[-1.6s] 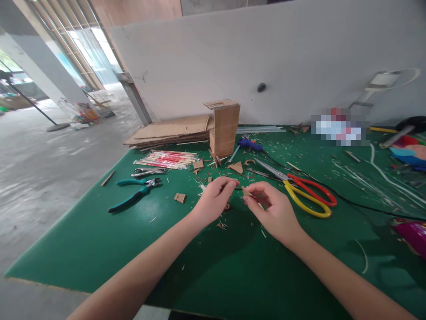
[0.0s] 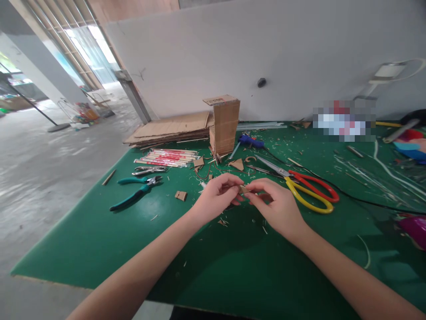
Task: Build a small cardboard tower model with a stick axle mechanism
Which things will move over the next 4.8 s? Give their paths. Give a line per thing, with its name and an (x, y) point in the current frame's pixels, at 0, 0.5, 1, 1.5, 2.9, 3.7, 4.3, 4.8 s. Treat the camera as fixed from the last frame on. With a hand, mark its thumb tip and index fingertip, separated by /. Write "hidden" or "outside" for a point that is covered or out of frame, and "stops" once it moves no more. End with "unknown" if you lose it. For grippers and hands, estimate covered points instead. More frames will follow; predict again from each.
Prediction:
left hand: (239, 188)/(244, 186) (242, 188)/(242, 188) (243, 190)/(245, 187) (240, 197)/(247, 197) (246, 189)/(246, 192) (244, 187)/(242, 190) (243, 186)/(244, 186) (242, 189)/(242, 189)

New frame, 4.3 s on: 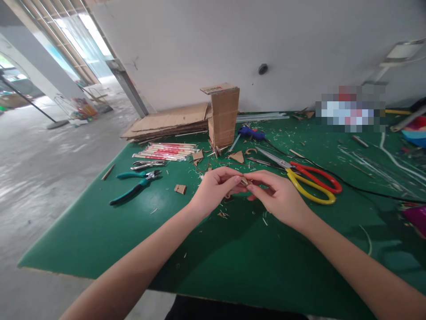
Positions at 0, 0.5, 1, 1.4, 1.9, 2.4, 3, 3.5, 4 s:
red and yellow scissors: (304, 175) (304, 175) (304, 175) (302, 175) (279, 162) (275, 173) (270, 188) (267, 188) (265, 188)
small rounded cardboard piece: (244, 180) (244, 182) (232, 170) (230, 166) (225, 163) (220, 158) stops
left hand: (242, 177)/(243, 178) (240, 181)/(241, 181) (229, 170)/(228, 166) (229, 169)/(225, 168) (225, 165)/(221, 167) (220, 161)/(217, 163) stops
right hand: (249, 186)/(240, 179) (249, 188)/(244, 181) (284, 174)/(281, 168) (312, 188)/(315, 186) (277, 184)/(277, 183) unknown

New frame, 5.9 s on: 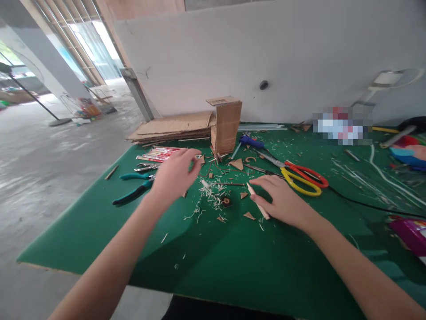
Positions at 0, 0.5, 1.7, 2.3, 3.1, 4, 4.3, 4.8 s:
small rounded cardboard piece: hidden hidden hidden (245, 192) hidden hidden hidden (265, 179)
left hand: (202, 165)/(202, 159) (192, 191)/(193, 189) (203, 160)/(202, 152) (242, 196)/(247, 187) (208, 172)/(210, 170) (173, 153)/(178, 149) (201, 171)/(205, 167) (222, 167)/(221, 150)
right hand: (252, 196)/(248, 186) (253, 190)/(253, 192) (252, 192)/(246, 184) (245, 200)/(240, 180) (288, 162)/(288, 154) (259, 182)/(249, 173) (255, 187)/(243, 184) (260, 185)/(258, 172)

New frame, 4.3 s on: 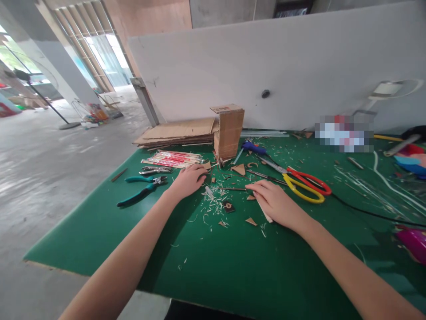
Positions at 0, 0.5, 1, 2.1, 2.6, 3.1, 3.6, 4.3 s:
small rounded cardboard piece: hidden (267, 185) (263, 185) (251, 191) (249, 192) (250, 190) (249, 191) (247, 193)
short wooden stick: hidden hidden (196, 146) (236, 205) stops
left hand: (204, 176)/(208, 172) (224, 173)/(224, 156) (201, 155)/(199, 151) (239, 205)/(241, 203) (240, 209)/(242, 205) (239, 205)/(240, 200) (239, 207)/(240, 201) (240, 211)/(241, 205)
right hand: (257, 193)/(245, 189) (262, 191)/(260, 178) (260, 189)/(257, 179) (252, 194)/(247, 188) (250, 195)/(243, 189) (251, 194)/(243, 186) (251, 195)/(243, 186) (249, 197)/(241, 190)

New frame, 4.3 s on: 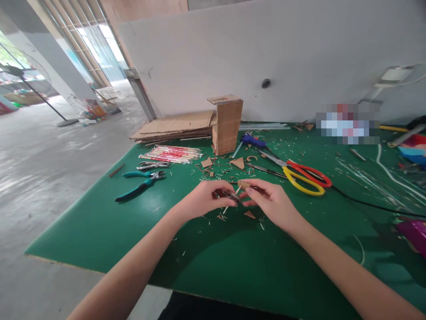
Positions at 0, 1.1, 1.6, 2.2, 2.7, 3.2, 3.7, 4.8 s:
small rounded cardboard piece: (244, 185) (244, 191) (244, 195) (251, 184) stops
short wooden stick: (232, 199) (235, 191) (228, 194) (237, 182) stops
cardboard disc: (234, 197) (229, 191) (235, 194) (244, 181) stops
small dark cardboard wheel: (227, 200) (227, 200) (226, 198) (225, 195) (229, 183) (233, 186) (227, 184) (228, 183)
left hand: (237, 204)/(238, 198) (228, 186)/(231, 180) (232, 200)/(237, 183) (228, 200)/(228, 192) (228, 190)/(232, 178) (235, 195)/(235, 181) (229, 191)/(231, 177) (228, 182)/(230, 177)
right hand: (246, 189)/(238, 182) (243, 198)/(240, 190) (239, 200)/(235, 187) (247, 189)/(247, 179) (248, 189)/(249, 180) (246, 192)/(247, 181) stops

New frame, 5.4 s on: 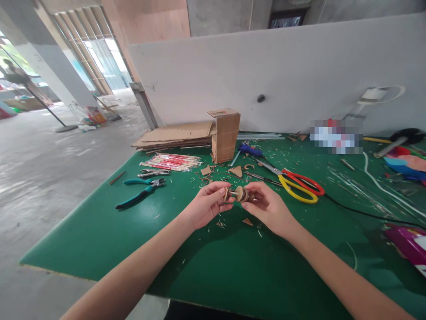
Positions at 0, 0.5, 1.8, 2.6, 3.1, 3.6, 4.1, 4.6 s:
cardboard tower: (226, 137) (226, 137) (226, 137) (218, 137) (216, 149) (216, 149) (220, 145) (217, 142)
short wooden stick: (234, 194) (236, 192) (225, 182) (212, 177) (203, 167) (210, 171) (209, 157) (201, 149)
cardboard disc: (240, 194) (241, 193) (219, 187) (210, 180) (200, 174) (203, 174) (201, 160) (193, 153)
small dark cardboard wheel: (226, 194) (228, 193) hidden (208, 185) (198, 179) (199, 177) (197, 162) (188, 156)
left hand: (227, 189)/(228, 186) (228, 190)/(232, 190) (227, 181)/(230, 180) (209, 171)/(211, 172) (201, 165)/(201, 164) (215, 172)/(212, 162) (213, 159)/(213, 155) (202, 152)/(204, 149)
right hand: (244, 203)/(245, 191) (244, 201)/(243, 191) (238, 189)/(239, 155) (215, 117)/(225, 109) (216, 128)/(220, 117) (229, 132)/(220, 122) (244, 134)/(225, 114) (295, 81)/(278, 83)

